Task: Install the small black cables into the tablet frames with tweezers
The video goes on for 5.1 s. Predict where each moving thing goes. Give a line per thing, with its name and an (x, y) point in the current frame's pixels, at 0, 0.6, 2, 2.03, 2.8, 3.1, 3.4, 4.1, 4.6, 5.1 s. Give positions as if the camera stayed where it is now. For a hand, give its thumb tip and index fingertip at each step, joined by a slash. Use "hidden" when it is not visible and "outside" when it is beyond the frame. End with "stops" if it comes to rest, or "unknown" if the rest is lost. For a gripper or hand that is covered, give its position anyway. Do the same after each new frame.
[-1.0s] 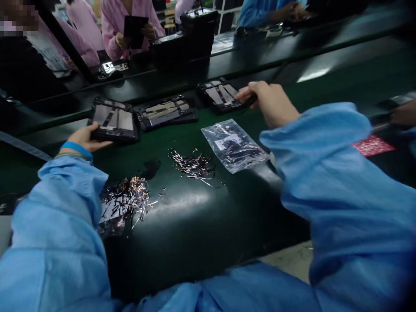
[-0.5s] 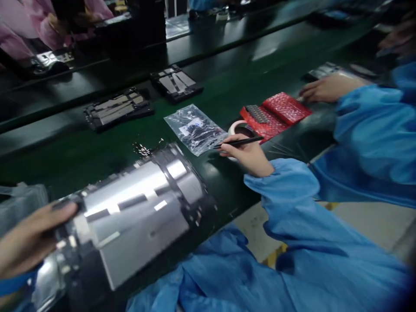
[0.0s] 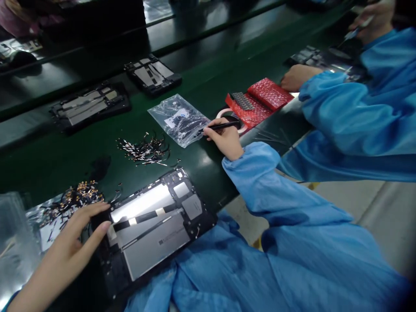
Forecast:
black tablet frame with silver panel: (153, 230) (154, 229) (151, 240) stops
black tweezers: (222, 127) (224, 126) (134, 190) (134, 190) (134, 193) (149, 171) (155, 175) (156, 171) (111, 250) (118, 211)
small black flex cable: hidden hidden hidden hidden hidden hidden hidden outside (37, 239) (82, 216)
left hand: (105, 223)/(109, 207) (111, 223)/(116, 209) (126, 222)/(130, 220) (126, 222)/(130, 220) (125, 221)/(129, 219) (99, 221)/(107, 223) (78, 237)/(87, 234) outside (37, 260)/(55, 253) (92, 231)/(104, 223)
right hand: (201, 128)/(208, 127) (201, 129)/(208, 129) (119, 194)/(135, 197) (119, 195)/(135, 198) (120, 197)/(136, 197) (129, 186)/(144, 179) (137, 190)/(144, 188) (140, 178)/(146, 180) (94, 239)/(79, 244) (82, 228)/(97, 223)

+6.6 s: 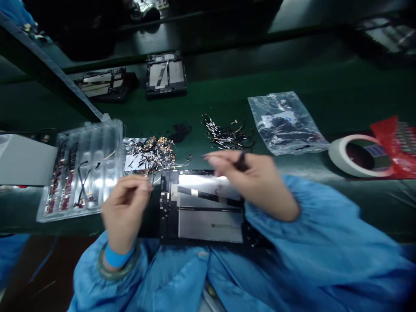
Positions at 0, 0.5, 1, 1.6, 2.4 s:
black tweezers: (240, 162) (226, 186) hidden hidden hidden
small black flex cable: (207, 158) (216, 168) (217, 175) (216, 175) (223, 173)
left hand: (140, 184)/(139, 187) (92, 231)/(75, 252) (146, 184)/(146, 173) (202, 184)/(212, 178) (201, 184)/(215, 178)
right hand: (214, 161)/(204, 160) (231, 172)/(221, 169) (228, 182)/(220, 180) (232, 183)/(225, 182) (239, 186)/(230, 181)

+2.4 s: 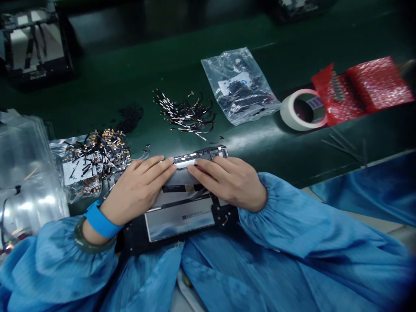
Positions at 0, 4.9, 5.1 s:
black tablet frame with silver panel: (178, 203) outside outside
black tablet frame with silver panel: (299, 7) outside outside
left hand: (162, 180)/(177, 169) outside outside/(14, 207)
right hand: (200, 173)/(192, 169) outside outside/(169, 9)

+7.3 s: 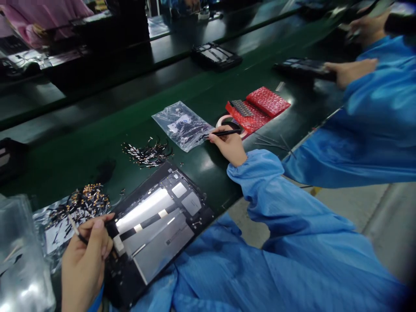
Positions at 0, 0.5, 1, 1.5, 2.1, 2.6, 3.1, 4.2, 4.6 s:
black tablet frame with silver panel: (156, 228) (156, 227) (160, 236) stops
black tweezers: (223, 133) (223, 132) (164, 179) (147, 191) (141, 188) (142, 195) (136, 198) (136, 198) (143, 183)
small black flex cable: (76, 230) (77, 230) (118, 214) (114, 218) (110, 218) (108, 218) (109, 217) (111, 218) (90, 224)
left hand: (107, 218)/(109, 219) (105, 219)/(107, 219) (144, 223)/(140, 203) (138, 223)/(144, 211) (128, 219)/(134, 208) (125, 222)/(134, 217) (131, 220)/(131, 223) (130, 222)/(132, 222) (104, 224)/(117, 225)
right hand: (209, 135)/(213, 132) (207, 134)/(213, 133) (150, 188)/(160, 183) (134, 192)/(144, 197) (127, 192)/(139, 193) (135, 194)/(135, 201) (125, 200)/(134, 202) (125, 200)/(133, 202) (124, 194)/(140, 189)

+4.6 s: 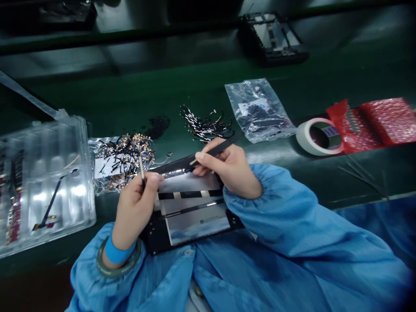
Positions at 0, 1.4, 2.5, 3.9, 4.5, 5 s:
black tweezers: (213, 152) (196, 200) (204, 169) (279, 136) (200, 195) (194, 195)
small black flex cable: (142, 169) (173, 174) (174, 175) (246, 143) (191, 173) (187, 171)
left hand: (157, 175)/(162, 180) (172, 187)/(182, 192) (175, 192)/(197, 192) (79, 195)/(89, 189) unknown
right hand: (191, 155)/(200, 157) (193, 179)/(187, 182) (180, 170)/(176, 173) (244, 136)/(246, 140) (205, 180)/(194, 178) (202, 180)/(195, 177)

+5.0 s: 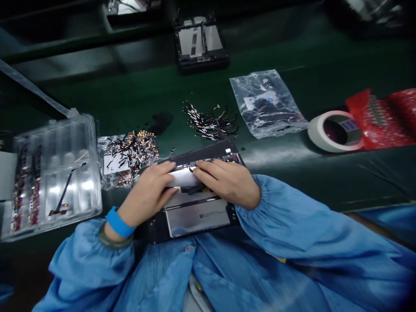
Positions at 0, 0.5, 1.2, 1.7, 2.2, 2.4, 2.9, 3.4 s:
black tablet frame with silver panel: (195, 198) (197, 198) (198, 198) (199, 198) (204, 198) (204, 197) (198, 194) (131, 156)
black tweezers: (194, 190) (195, 190) (208, 190) (207, 190) (249, 175) (252, 176) (269, 184) (272, 184)
small black flex cable: (187, 166) (194, 165) (200, 165) (199, 165) (204, 168) (204, 168) hidden hidden
black foam sheet: (205, 152) (205, 152) (205, 152) (205, 152) (205, 152) (205, 152) (253, 204) (204, 188)
left hand: (165, 189)/(169, 181) (181, 183)/(187, 177) (182, 182)/(193, 171) (181, 183)/(194, 172) (183, 176)/(189, 164) (187, 171)/(182, 153) (182, 162)/(174, 161) (156, 145)/(162, 166)
right hand: (202, 175)/(196, 172) (202, 175)/(198, 173) (216, 176)/(208, 171) (214, 176)/(208, 170) (246, 172)/(242, 164) (243, 174)/(245, 170) (250, 182)/(246, 187) (243, 185)/(242, 173)

